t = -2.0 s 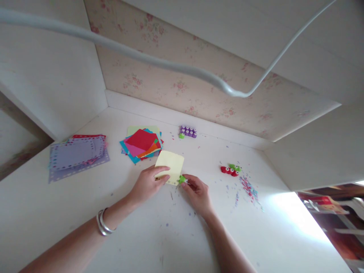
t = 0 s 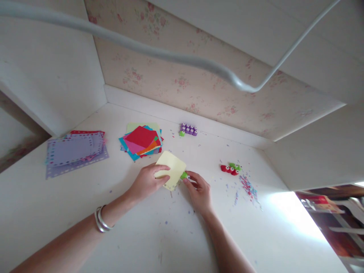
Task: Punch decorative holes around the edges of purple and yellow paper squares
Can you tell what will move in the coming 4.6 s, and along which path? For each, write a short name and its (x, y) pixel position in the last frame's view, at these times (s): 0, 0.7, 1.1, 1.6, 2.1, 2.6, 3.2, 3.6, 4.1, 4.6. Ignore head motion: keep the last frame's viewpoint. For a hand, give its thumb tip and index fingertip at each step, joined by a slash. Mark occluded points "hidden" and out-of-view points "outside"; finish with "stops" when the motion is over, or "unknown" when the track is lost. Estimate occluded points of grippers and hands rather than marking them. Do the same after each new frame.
green craft punch: (185, 175) (185, 175) (184, 176) (184, 175) (183, 177) (177, 181) (177, 182) (175, 183) stops
right hand: (185, 179)/(185, 173) (186, 180)/(186, 173) (185, 180)/(185, 173) (185, 180)/(185, 174) (184, 181)/(184, 176) (179, 185)/(177, 180) (180, 185)/(177, 181) (178, 186)/(176, 182) (180, 188)/(175, 183) (180, 191)/(176, 183)

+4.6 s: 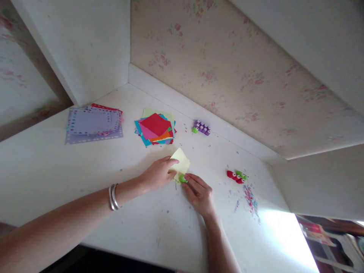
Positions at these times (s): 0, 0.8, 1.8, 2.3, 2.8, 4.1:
green craft punch: (182, 178) (181, 177) (188, 178) (201, 186) (243, 170) (236, 170)
green craft punch: (195, 130) (195, 130) (195, 130) (195, 130) (195, 130) (196, 138)
left hand: (174, 170)/(180, 163) (174, 169)/(179, 163) (177, 173)/(182, 170) (177, 170)/(181, 168) (176, 171)/(181, 167) (169, 164)/(169, 158)
right hand: (186, 185)/(184, 176) (187, 184)/(179, 181) (192, 185)/(190, 174) (204, 190)/(200, 184) (248, 172)/(245, 168) (199, 139)/(195, 136)

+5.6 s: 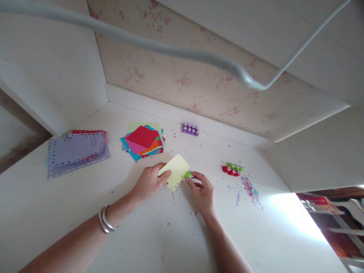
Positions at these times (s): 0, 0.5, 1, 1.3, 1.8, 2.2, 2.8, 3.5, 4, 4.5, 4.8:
green craft punch: (188, 176) (189, 174) (188, 174) (181, 180) (178, 180) (177, 182) (176, 182) (185, 181) (191, 180) (203, 184) (205, 183)
left hand: (171, 171)/(170, 170) (171, 172)/(171, 171) (173, 175)/(175, 173) (172, 175)/(173, 169) (172, 183)/(176, 171) (172, 187)/(175, 178) (171, 187)/(175, 178) (183, 186)/(191, 177) (170, 180)/(175, 174) (169, 177)/(174, 174) (170, 178)/(172, 170)
right hand: (188, 179)/(190, 174) (190, 177)/(191, 173) (189, 179)/(189, 175) (183, 183)/(182, 176) (184, 185)/(180, 179) (183, 187)/(179, 181) (181, 188)/(175, 185) (185, 187)/(182, 190) (193, 184)/(191, 175) (204, 187)/(202, 179) (206, 187)/(202, 181)

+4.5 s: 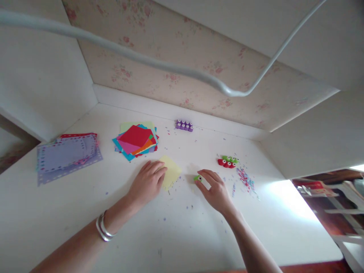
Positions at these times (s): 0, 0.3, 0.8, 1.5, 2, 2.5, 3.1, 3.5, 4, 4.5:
green craft punch: (197, 178) (198, 178) (226, 153) (221, 155) stops
purple craft punch: (191, 128) (191, 128) (191, 128) (191, 128) (191, 128) (189, 137) (182, 181) (186, 179) stops
left hand: (163, 175)/(168, 171) (164, 175)/(166, 168) (164, 176)/(166, 167) (163, 176)/(166, 167) (161, 174)/(165, 167) (160, 175)/(164, 167) (158, 174)/(159, 158) (170, 173)/(167, 166) (171, 176)/(168, 178) (172, 176)/(169, 179)
right hand: (199, 181)/(196, 173) (200, 181)/(196, 176) (230, 154)/(228, 152) (226, 154)/(220, 155) (197, 137)/(194, 130) (190, 135)/(187, 135) (185, 184)/(182, 178) (189, 183)/(189, 179) stops

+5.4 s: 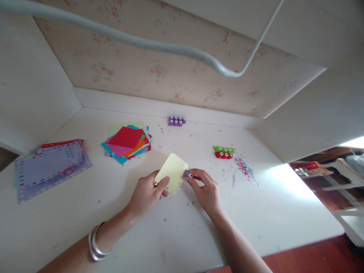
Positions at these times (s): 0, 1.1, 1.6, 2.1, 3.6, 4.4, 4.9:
yellow paper square: (172, 173) (175, 185) stops
purple craft punch: (187, 174) (183, 182) (183, 182) (182, 182) (221, 150) (228, 145) (228, 145)
left hand: (169, 178)/(168, 180) (174, 195)/(175, 183) (174, 194)/(175, 183) (174, 193)/(174, 182) (172, 192)/(175, 182) (173, 192)/(176, 182) (167, 184)/(167, 171)
right hand: (188, 178)/(189, 174) (187, 177)/(184, 177) (184, 178)/(182, 179) (183, 178)/(180, 181) (225, 151)/(223, 149) (232, 139)/(228, 139) (182, 125)/(178, 121)

